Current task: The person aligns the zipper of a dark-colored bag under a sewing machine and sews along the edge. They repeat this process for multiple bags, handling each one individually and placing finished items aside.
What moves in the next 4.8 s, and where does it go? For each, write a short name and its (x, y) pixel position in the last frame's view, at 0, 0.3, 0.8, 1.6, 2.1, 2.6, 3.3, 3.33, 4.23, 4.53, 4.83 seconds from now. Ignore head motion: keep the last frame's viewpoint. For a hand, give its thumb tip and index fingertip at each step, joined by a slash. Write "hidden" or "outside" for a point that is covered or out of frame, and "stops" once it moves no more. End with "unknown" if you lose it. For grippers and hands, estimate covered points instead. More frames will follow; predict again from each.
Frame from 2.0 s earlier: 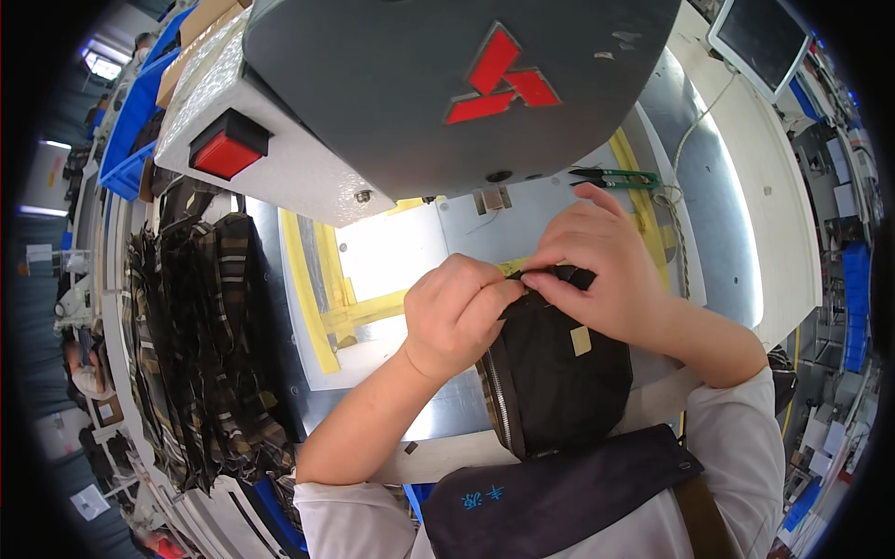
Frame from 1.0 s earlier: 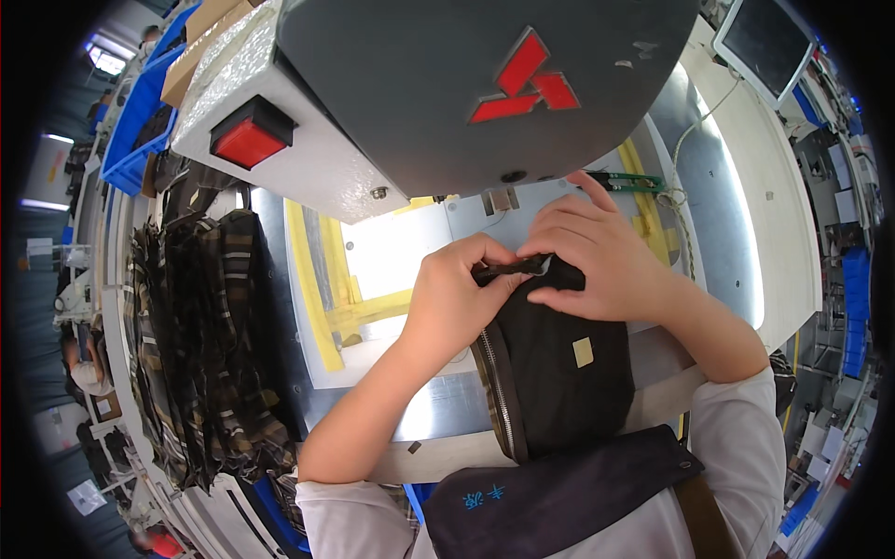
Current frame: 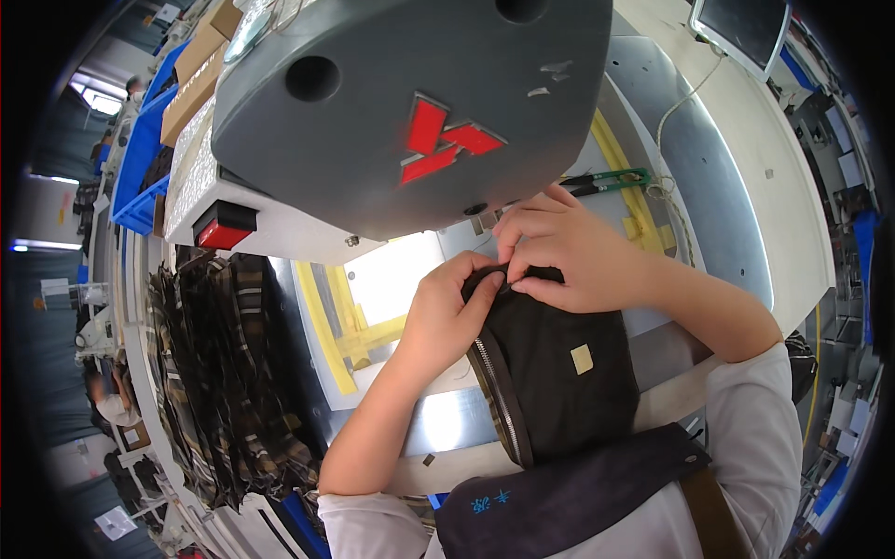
dark zippered bag with yellow sticker: (557, 368) (556, 366) (556, 367) (555, 377) (552, 365) (551, 363) (551, 358) (552, 355) (546, 322) (544, 329) (545, 332)
left hand: (493, 278)/(492, 270) (496, 282)/(491, 276) (500, 287)/(492, 278) (502, 297)/(505, 286) (504, 292)/(493, 287) (506, 292)/(492, 292) (495, 271)/(487, 273) (491, 265)/(482, 267) (465, 210)/(455, 205) (459, 236)/(469, 220) (458, 252)/(481, 228)
right hand: (527, 282)/(532, 274) (521, 268)/(527, 257) (520, 282)/(521, 269) (532, 302)/(528, 300) (518, 278)/(519, 268) (512, 277)/(523, 265) (513, 260)/(521, 254) (511, 255)/(519, 248) (500, 196)/(503, 192) (495, 203)/(500, 195) (499, 206)/(505, 203)

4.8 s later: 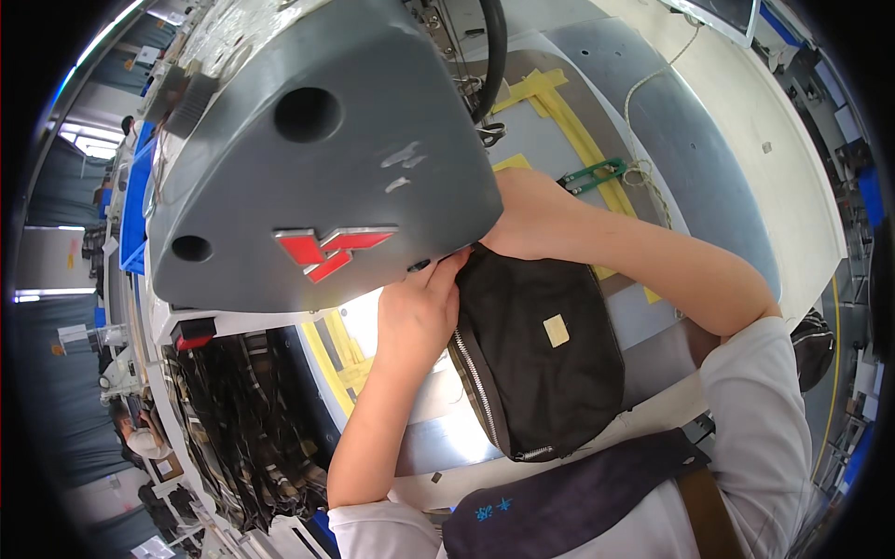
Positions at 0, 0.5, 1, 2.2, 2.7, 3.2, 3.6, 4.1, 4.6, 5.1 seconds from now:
left hand: (442, 277)/(461, 251) (440, 280)/(458, 253) (448, 280)/(464, 252) (491, 287)/(474, 244) (477, 297)/(465, 255) (483, 296)/(466, 253) (484, 299)/(468, 258) (485, 301)/(466, 256) (483, 297)/(466, 254) (475, 280)/(456, 245)
right hand: (478, 225)/(485, 220) (484, 226)/(484, 215) (479, 215)/(487, 204) (504, 237)/(489, 224) (510, 252)/(489, 229) (512, 253)/(490, 227) (514, 257)/(497, 235) (512, 255)/(496, 233) (511, 251)/(497, 232) (507, 236)/(487, 213)

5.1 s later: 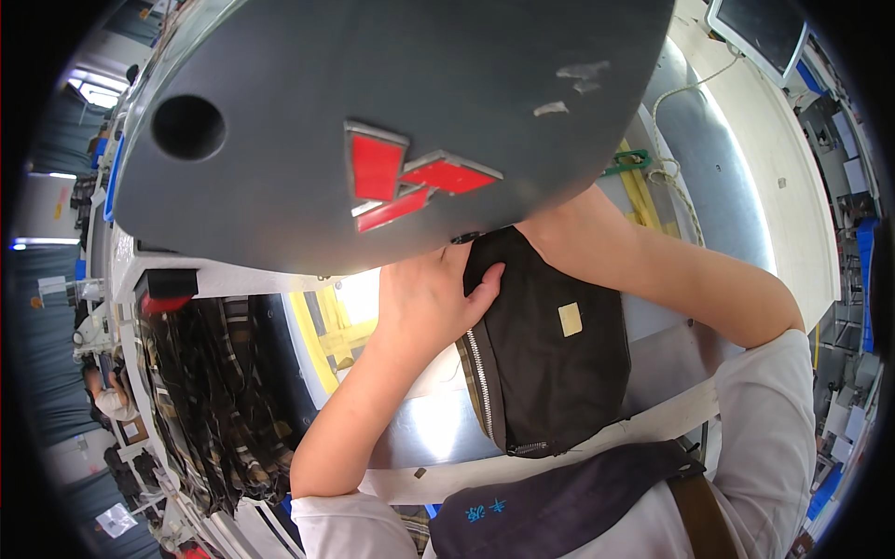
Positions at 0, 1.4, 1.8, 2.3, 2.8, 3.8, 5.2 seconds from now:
dark zippered bag with yellow sticker: (547, 337) (544, 349) (541, 337) (540, 339) (569, 351) (557, 425) (564, 440)
green thread snips: (621, 162) (621, 162) (621, 162) (621, 162) (621, 162) (553, 289) (605, 218)
left hand: (487, 268)/(473, 228) (489, 285)/(478, 236) (485, 267)/(472, 226) (486, 268)/(473, 228) (510, 263)/(499, 226) (493, 358)/(511, 337) (501, 354)/(504, 352)
right hand: (527, 226)/(510, 199) (531, 243)/(517, 218) (532, 232)/(523, 214) (529, 232)/(520, 215) (552, 240)/(535, 225) (562, 290)/(574, 270) (552, 374)/(540, 376)

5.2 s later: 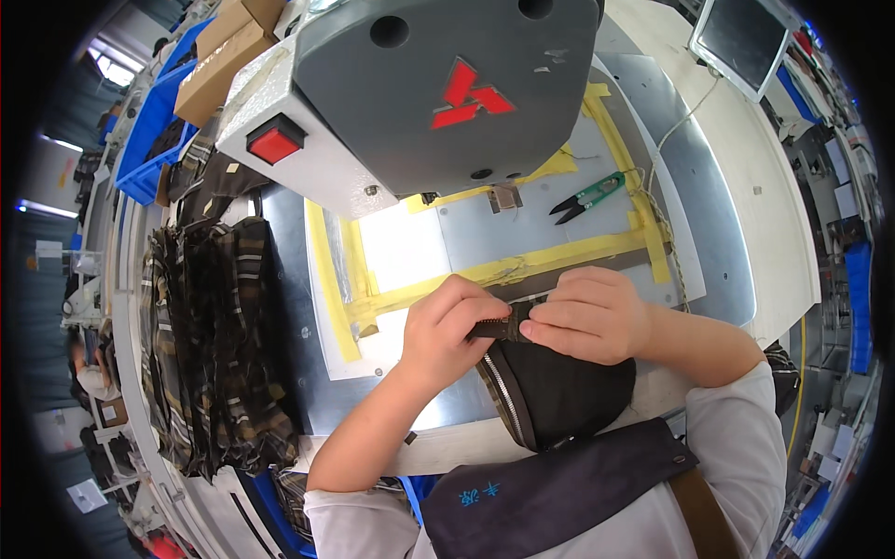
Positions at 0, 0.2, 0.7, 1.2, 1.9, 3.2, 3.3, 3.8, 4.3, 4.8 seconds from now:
dark zippered bag with yellow sticker: (557, 380) (554, 382) (560, 367) (559, 368) (557, 366) (767, 224) stops
dark zippered bag with yellow sticker: hidden hidden hidden hidden hidden hidden hidden (160, 328) (160, 301) (130, 302)
green thread snips: (589, 197) (589, 197) (589, 197) (589, 197) (589, 197) (586, 200) (577, 183) (676, 172) (679, 183) (679, 183)
left hand: (497, 315)/(502, 305) (496, 321)/(496, 314) (506, 318)/(500, 307) (503, 318)/(498, 312) (511, 317)/(500, 309) (522, 332)/(526, 313) (497, 341)/(503, 320) (145, 345)/(143, 344) (136, 339)/(136, 343) (111, 446)/(112, 429)
right hand: (544, 329)/(534, 325) (545, 340)/(535, 337) (523, 292)/(527, 282) (521, 299)/(527, 286) (521, 301)/(522, 285) (607, 205)/(593, 184) (601, 201)/(588, 183) (696, 184)/(692, 172) (665, 197)/(664, 184) (584, 324)/(565, 260)

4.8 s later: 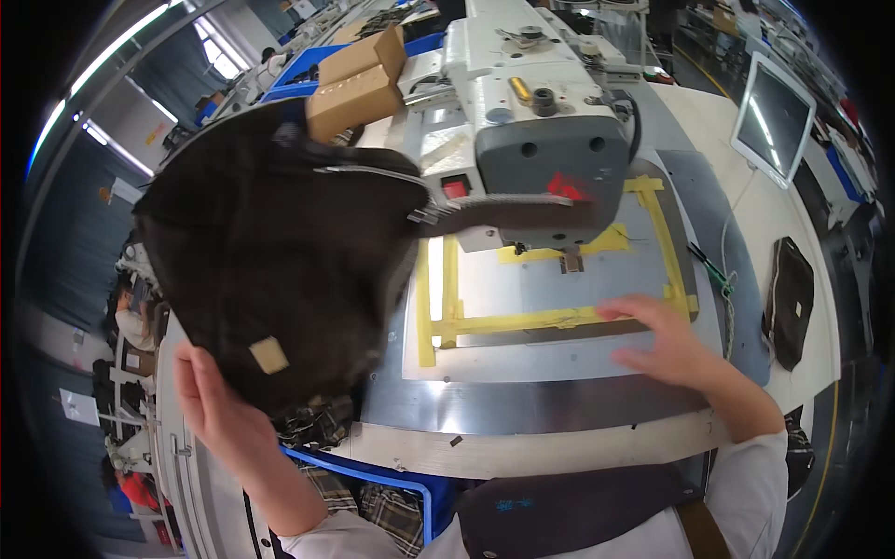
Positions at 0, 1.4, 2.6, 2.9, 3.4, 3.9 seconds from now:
dark zippered bag with yellow sticker: (280, 252) (583, 368) (556, 377) stops
left hand: (200, 349)/(208, 337) (537, 301)/(528, 289) (554, 309)/(552, 300) (556, 312)/(555, 301) (562, 314)/(563, 307) (552, 312)/(555, 303)
right hand: (617, 361)/(609, 310) (587, 285)/(581, 285) (575, 306)/(569, 299) stops

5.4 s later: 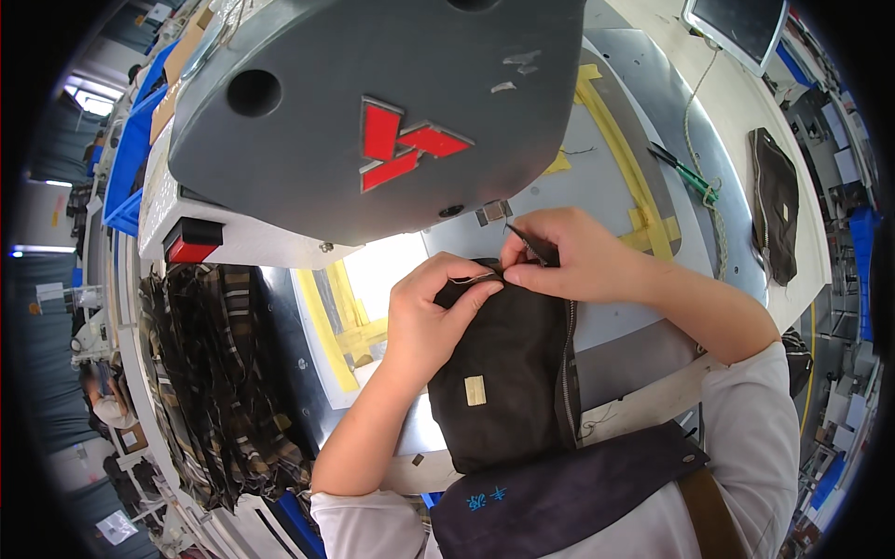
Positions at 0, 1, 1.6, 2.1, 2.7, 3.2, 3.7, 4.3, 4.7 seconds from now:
left hand: (491, 288)/(482, 274) (485, 290)/(480, 276) (482, 283)/(472, 279) (487, 289)/(487, 279) (483, 279)/(475, 270) (478, 273)/(472, 267) stops

